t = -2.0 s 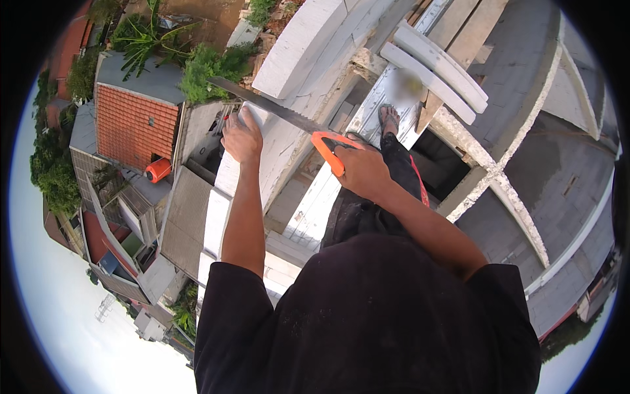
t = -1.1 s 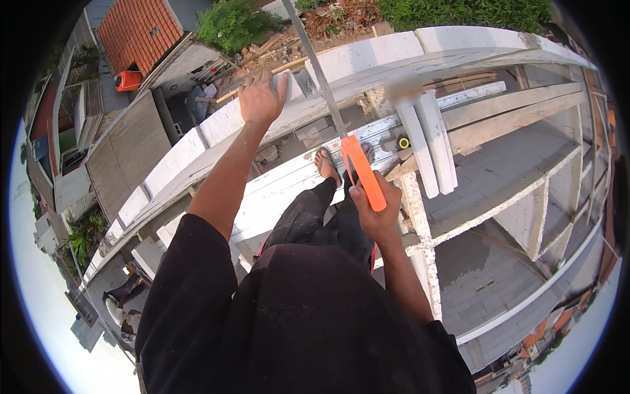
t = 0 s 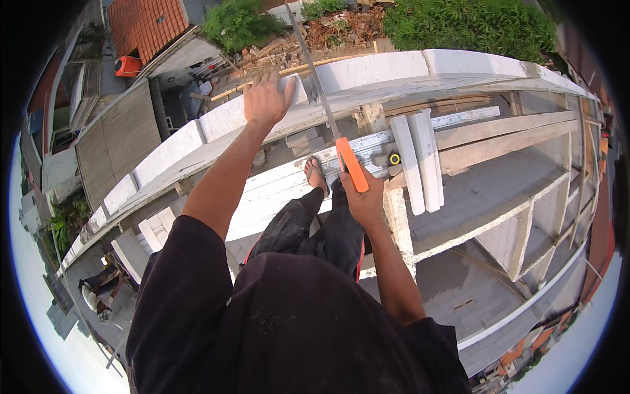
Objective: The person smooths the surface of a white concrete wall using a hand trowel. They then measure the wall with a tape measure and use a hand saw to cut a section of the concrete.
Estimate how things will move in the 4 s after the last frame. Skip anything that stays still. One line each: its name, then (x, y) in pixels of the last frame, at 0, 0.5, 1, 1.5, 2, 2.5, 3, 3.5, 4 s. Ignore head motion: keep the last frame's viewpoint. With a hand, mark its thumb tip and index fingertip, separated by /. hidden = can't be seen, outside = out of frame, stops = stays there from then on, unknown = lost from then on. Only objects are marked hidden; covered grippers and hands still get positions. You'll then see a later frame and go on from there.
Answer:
hand saw with orange handle: (327, 108) (330, 112) (330, 107) (321, 111) (320, 114) (326, 111) (319, 119) (317, 103) (325, 111)
right hand: (343, 174)/(344, 176) (341, 184)/(341, 181) (338, 182)/(336, 176) (329, 170)/(328, 170) (330, 170)/(332, 171) (341, 171)/(341, 176) (334, 186)/(335, 174) (328, 173)/(330, 166) (336, 171)/(337, 170)

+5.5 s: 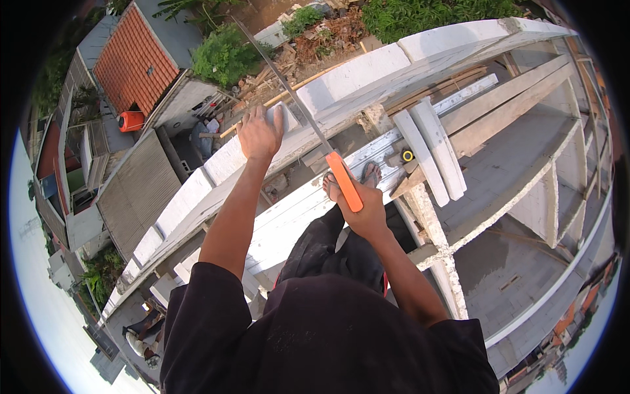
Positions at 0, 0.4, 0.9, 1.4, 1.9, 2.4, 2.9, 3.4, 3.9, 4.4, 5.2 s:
hand saw with orange handle: (311, 122) (309, 126) (313, 134) (314, 129) (313, 128) (311, 130) (316, 129) (313, 132) (318, 130) stops
right hand: (341, 192)/(338, 179) (342, 193)/(341, 187) (340, 193)/(340, 188) (337, 194)/(342, 189) (348, 199)/(345, 194) (337, 190)/(340, 186) (343, 191)/(342, 187) (340, 187)/(343, 186) (345, 193)/(349, 195) (345, 188)/(346, 188) (349, 195)/(351, 191)

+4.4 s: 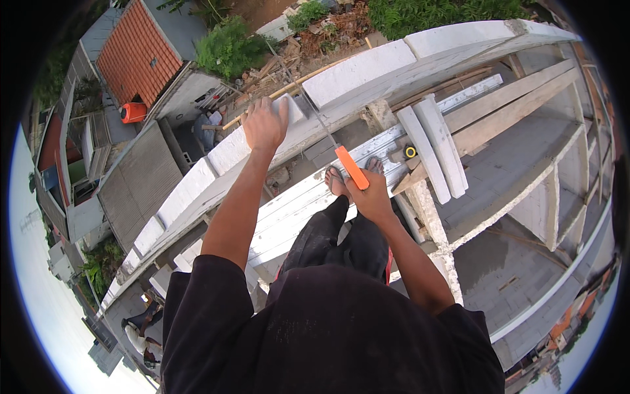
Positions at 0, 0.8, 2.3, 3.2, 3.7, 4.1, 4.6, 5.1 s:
hand saw with orange handle: (323, 124) (326, 124) (315, 117) (307, 115) (317, 130) (320, 129) (326, 129) (318, 126)
left hand: (284, 99)/(269, 96) (287, 100)/(272, 102) (287, 133)/(257, 107) stops
right hand: (349, 180)/(350, 180) (353, 187)/(355, 183) (341, 178)/(344, 175) (333, 178)/(335, 175) (337, 185)/(337, 173) (347, 184)/(347, 180) (346, 181)/(346, 179) (342, 190)/(343, 180)

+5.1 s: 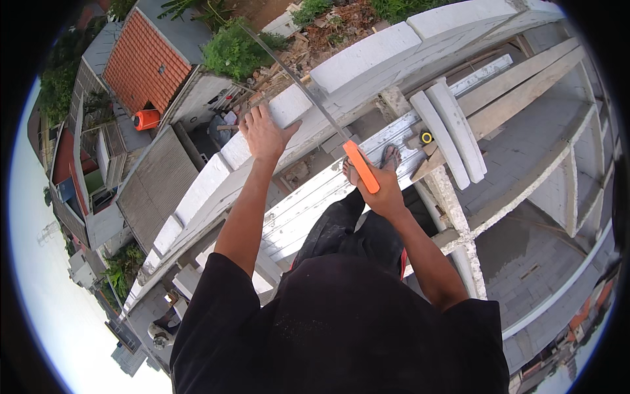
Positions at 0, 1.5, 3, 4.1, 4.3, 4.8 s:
hand saw with orange handle: (328, 115) (391, 118) (319, 103) (328, 106) (328, 112) (331, 103)
left hand: (296, 124)/(265, 103) (316, 113)/(289, 81) (284, 97)/(271, 101) stops
right hand: (358, 178)/(357, 167) (416, 212)/(417, 208) (348, 157)/(357, 159) (363, 165)/(371, 170) (359, 159)/(368, 164) (366, 160)/(370, 163)

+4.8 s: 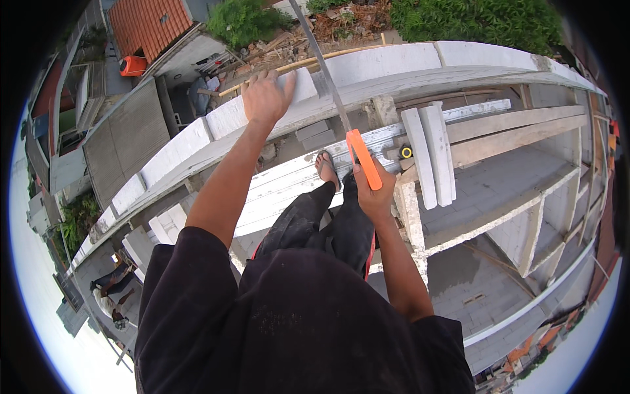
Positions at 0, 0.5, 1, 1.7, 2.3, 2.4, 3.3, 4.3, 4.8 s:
hand saw with orange handle: (336, 98) (334, 104) (333, 105) (442, 133) (343, 101) (333, 97) (326, 102) (331, 107) (334, 107)
left hand: (292, 78)/(275, 77) (292, 76)/(275, 76) (292, 78)/(275, 77) (317, 108)/(309, 80) (296, 109)/(274, 73) (295, 109)/(273, 73) stops
right hand: (355, 163)/(357, 166) (353, 156)/(355, 162) (347, 165)/(349, 168) (427, 211)/(429, 207) (357, 177)/(360, 178) (345, 165)/(347, 165) (336, 153)/(340, 152) (342, 163)/(345, 156) (345, 161)/(346, 162)

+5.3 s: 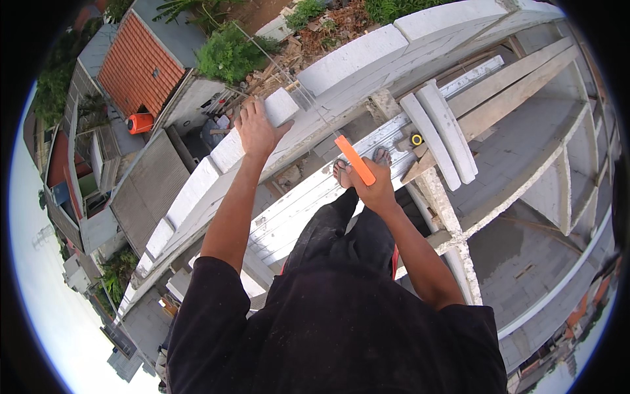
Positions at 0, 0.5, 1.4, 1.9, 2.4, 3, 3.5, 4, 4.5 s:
hand saw with orange handle: (320, 115) (321, 110) (327, 125) (476, 169) (454, 176) (315, 112) (317, 115) (504, 140) (479, 132)
left hand: (288, 122)/(259, 98) (287, 121)/(259, 97) (295, 123)/(261, 97) (312, 138)/(305, 116) (325, 184)/(330, 169) (278, 133)/(249, 103) (274, 134)/(248, 107) (270, 135)/(246, 107) (264, 139)/(243, 108)
right hand: (350, 168)/(350, 167) (351, 159)/(354, 160) (356, 183)/(358, 166) (458, 216)/(460, 211) (435, 222)/(438, 216) (337, 162)/(339, 151) (343, 177)/(348, 169) (466, 185)/(467, 190) (463, 146)/(467, 150)

